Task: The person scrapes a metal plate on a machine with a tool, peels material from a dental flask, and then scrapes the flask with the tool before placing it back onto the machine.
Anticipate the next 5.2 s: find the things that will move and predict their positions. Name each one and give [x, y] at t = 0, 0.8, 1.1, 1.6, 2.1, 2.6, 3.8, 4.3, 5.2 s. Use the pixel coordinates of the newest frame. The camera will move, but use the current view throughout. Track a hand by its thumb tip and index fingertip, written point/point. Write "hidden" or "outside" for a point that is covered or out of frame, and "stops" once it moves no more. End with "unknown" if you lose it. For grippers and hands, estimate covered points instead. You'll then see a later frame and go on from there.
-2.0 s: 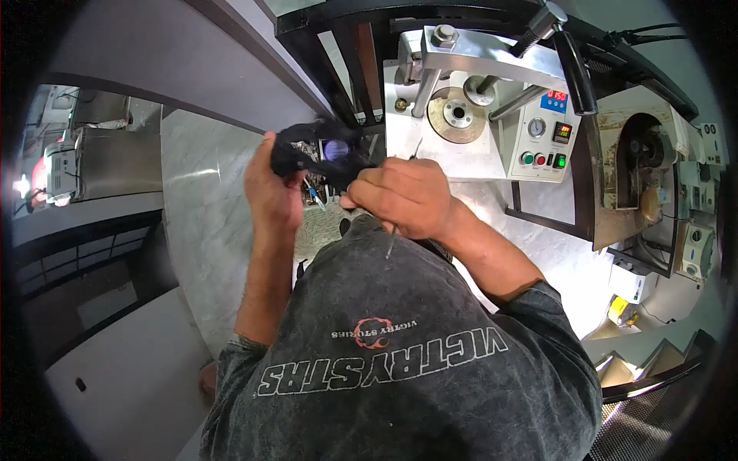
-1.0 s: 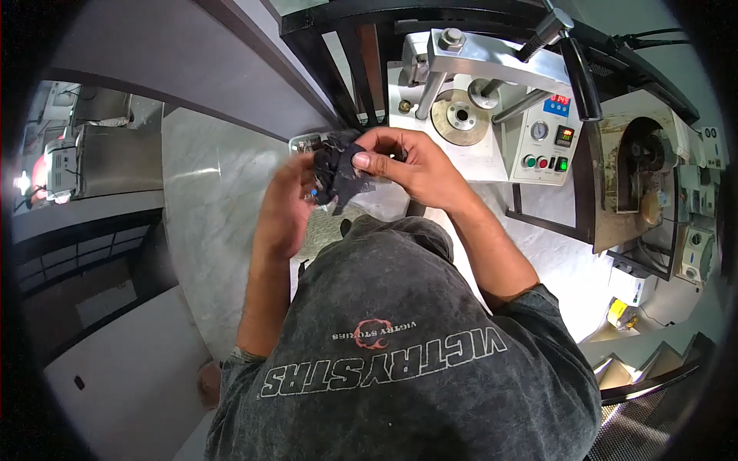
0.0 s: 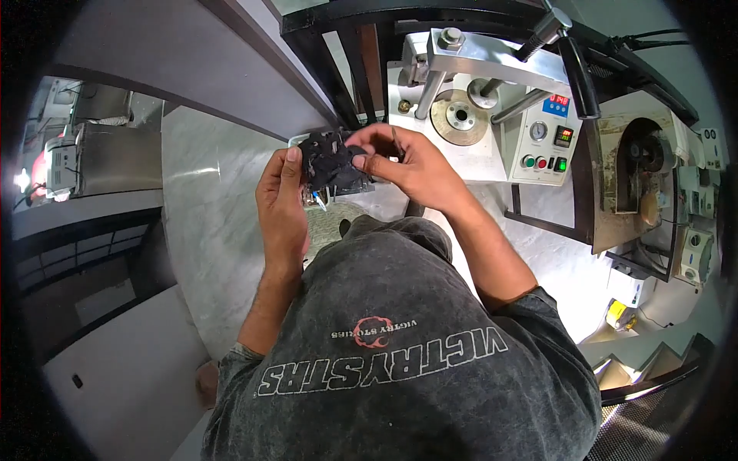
tattered black cloth: [331, 164] [349, 179] [363, 188] [330, 169] [359, 193] [355, 184] [355, 214] [299, 167] [318, 175]
slim metal scraping tool: [400, 156] [405, 162] [396, 183] [379, 190] [392, 170] [411, 180] [425, 228] [410, 182] [394, 179]
left hand: [290, 153]/[307, 151] [340, 177]/[330, 173] [342, 198]/[340, 171] [337, 191]/[323, 169] [340, 197]/[335, 190] [309, 182]/[308, 163] [310, 252]/[300, 246] [246, 140]/[272, 146] [301, 156]/[318, 145]
right hand: [353, 163]/[350, 149] [359, 166]/[350, 155] [372, 169]/[354, 170] [356, 177]/[359, 158] [370, 161]/[379, 156] [382, 146]/[376, 159] [394, 223]/[407, 237] [390, 188]/[387, 169] [341, 195]/[347, 178]

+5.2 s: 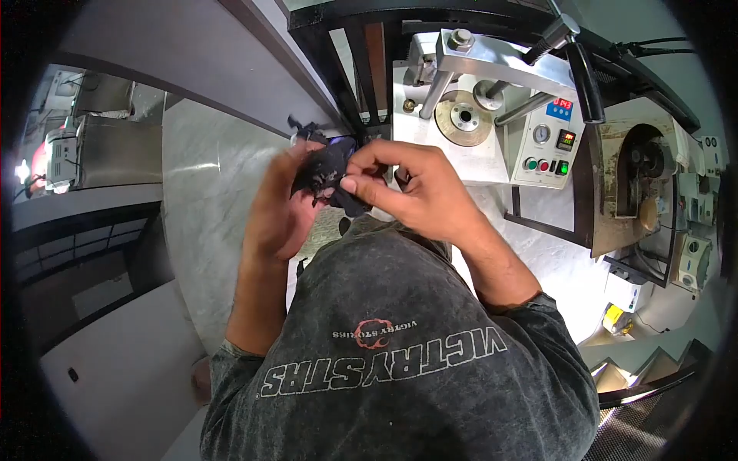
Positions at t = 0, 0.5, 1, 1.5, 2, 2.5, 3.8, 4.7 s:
tattered black cloth: [326, 171] [315, 165] [315, 163] [250, 166] [314, 182] [348, 161] [338, 172] [316, 166]
slim metal scraping tool: [402, 176] [416, 173] [391, 182] [392, 197] [403, 183] [416, 166] [411, 210] [374, 189]
left hand: [310, 150]/[327, 140] [300, 159]/[303, 133] [307, 157]/[306, 134] [216, 147]/[234, 120] [240, 155]/[295, 141] [295, 152]/[300, 134] [284, 140]/[294, 150] [325, 153]/[331, 171]
right hand: [349, 191]/[355, 174] [378, 175]/[370, 166] [345, 186]/[360, 189] [375, 212]/[365, 196] [340, 165]/[337, 152] [380, 130]/[357, 113] [373, 235]/[393, 233] [331, 202]/[356, 190]

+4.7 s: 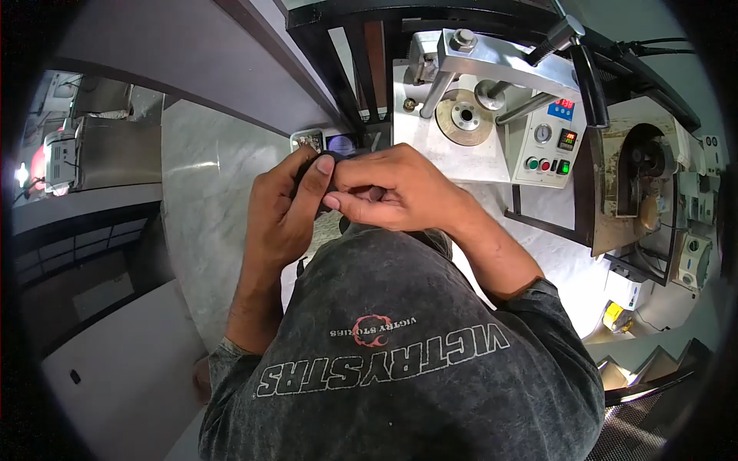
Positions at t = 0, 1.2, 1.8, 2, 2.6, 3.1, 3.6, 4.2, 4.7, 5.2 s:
tattered black cloth: [317, 171] [237, 173] [321, 157] [347, 176] [340, 182] [356, 167] [360, 175] [359, 176] [343, 160] [307, 168]
slim metal scraping tool: [376, 194] hidden [378, 189] [393, 173] [407, 193] [400, 184] [408, 191] [387, 194] [370, 196] [404, 216]
left hand: [325, 158]/[332, 174] [188, 132]/[223, 117] [226, 131]/[245, 135] [331, 167]/[321, 150] [311, 156]/[315, 148] [333, 170]/[322, 149] [344, 174]/[342, 165] [327, 172]/[336, 172] [338, 179]/[338, 179] [254, 150]/[270, 160]
right hand: [333, 207]/[358, 194] [324, 210]/[298, 165] [322, 171]/[322, 167] [343, 144]/[340, 142] [357, 157]/[349, 152] [356, 161]/[366, 135] [364, 161]/[354, 145] [380, 160]/[380, 139] [355, 192]/[370, 168] [375, 211]/[389, 209]

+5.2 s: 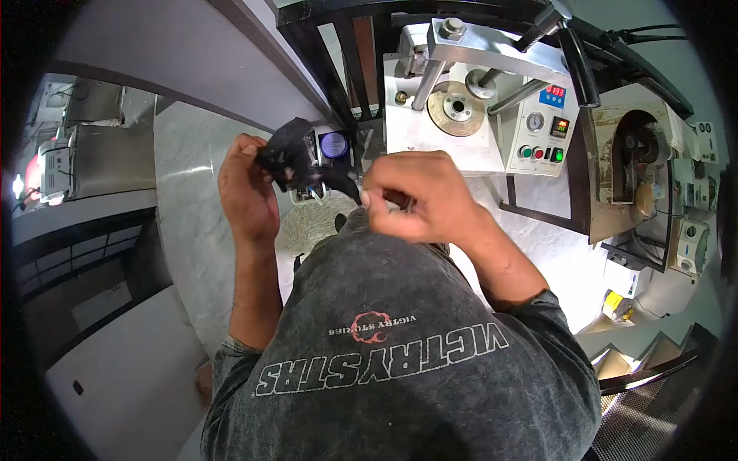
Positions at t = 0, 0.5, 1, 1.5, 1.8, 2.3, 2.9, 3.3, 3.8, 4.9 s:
tattered black cloth: [300, 158] [316, 141] [316, 147] [311, 150] [309, 148] [318, 141] [321, 157] [307, 151] [221, 130] [282, 136]
slim metal scraping tool: [399, 202] [378, 166] [385, 164] [397, 168] [355, 179] [356, 177] [385, 188] [393, 180] hidden [427, 168]
left hand: [247, 143]/[263, 152] [260, 142]/[285, 151] [292, 140]/[318, 141] [298, 144]/[312, 141] [313, 149]/[315, 150] [326, 149]/[314, 142] [311, 159]/[313, 154] [310, 156]/[321, 150] [189, 123]/[227, 116] [225, 115]/[238, 109]
right hand: [370, 198]/[383, 195] [328, 169]/[357, 165] [331, 155]/[341, 151] [341, 161]/[365, 149] [331, 178]/[347, 160] [336, 163]/[346, 157] [351, 183]/[370, 181] [332, 192]/[329, 162] [341, 209]/[353, 205] [397, 172]/[395, 170]

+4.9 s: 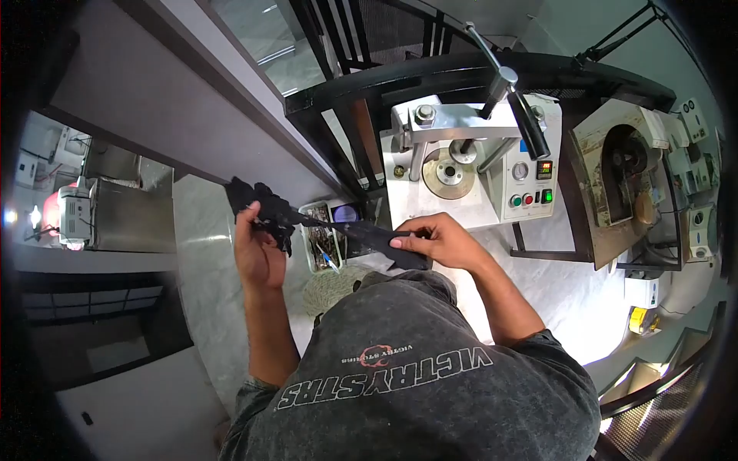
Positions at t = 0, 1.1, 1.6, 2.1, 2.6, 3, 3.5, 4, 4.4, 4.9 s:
tattered black cloth: [300, 219] [372, 203] [361, 192] [368, 206] [345, 209] [341, 248] [357, 301] [359, 307] [355, 307] [348, 300]
slim metal scraping tool: [420, 235] [476, 227] [430, 224] [410, 236] [461, 229] [485, 226] [491, 179] [473, 178] hidden hidden
left hand: [253, 202]/[262, 197] [354, 192]/[357, 189] [366, 196]/[368, 194] [368, 208]/[375, 213] [308, 191]/[312, 196] [330, 232]/[338, 237] [343, 285]/[352, 290] [365, 303]/[361, 305] [357, 299]/[351, 307] [352, 298]/[348, 300]
right hand: [395, 242]/[394, 239] [456, 218]/[464, 207] [391, 219]/[382, 199] [391, 235]/[379, 218] [403, 252]/[399, 245] [512, 203]/[485, 223] [489, 177]/[486, 174] [466, 179]/[459, 169] stops

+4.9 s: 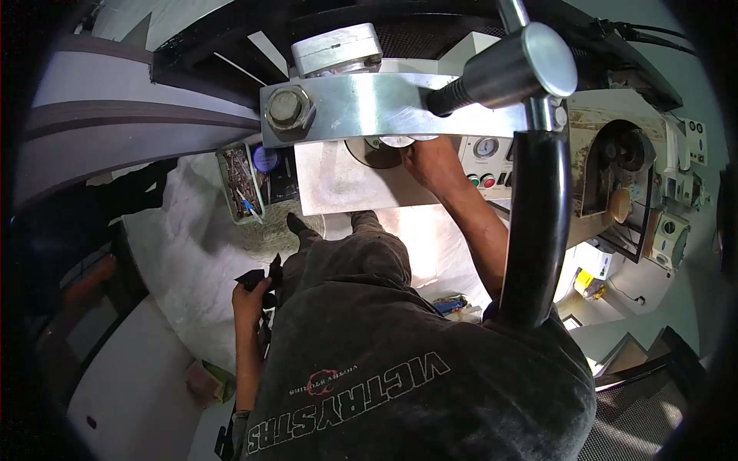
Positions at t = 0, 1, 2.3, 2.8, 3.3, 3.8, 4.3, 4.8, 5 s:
tattered black cloth: [263, 280] [276, 293] [275, 305] [267, 316] [251, 293] [247, 269] [245, 249] [249, 243] [241, 256]
slim metal scraping tool: hidden hidden hidden hidden hidden hidden [445, 149] [314, 244] [279, 266]
left hand: [266, 279]/[263, 277] [273, 285]/[274, 286] [281, 309]/[276, 303] [270, 317]/[270, 310] [252, 296]/[250, 289] [249, 276]/[242, 266] [240, 255]/[242, 247] [225, 253]/[235, 239] [217, 260]/[230, 248]
right hand: [402, 147]/[397, 128] [400, 142]/[395, 121] [392, 137]/[393, 131] [400, 137]/[394, 124] [398, 143]/[392, 129] [396, 140]/[393, 129] [438, 144]/[435, 143] [349, 259]/[332, 235] [302, 282]/[299, 263]

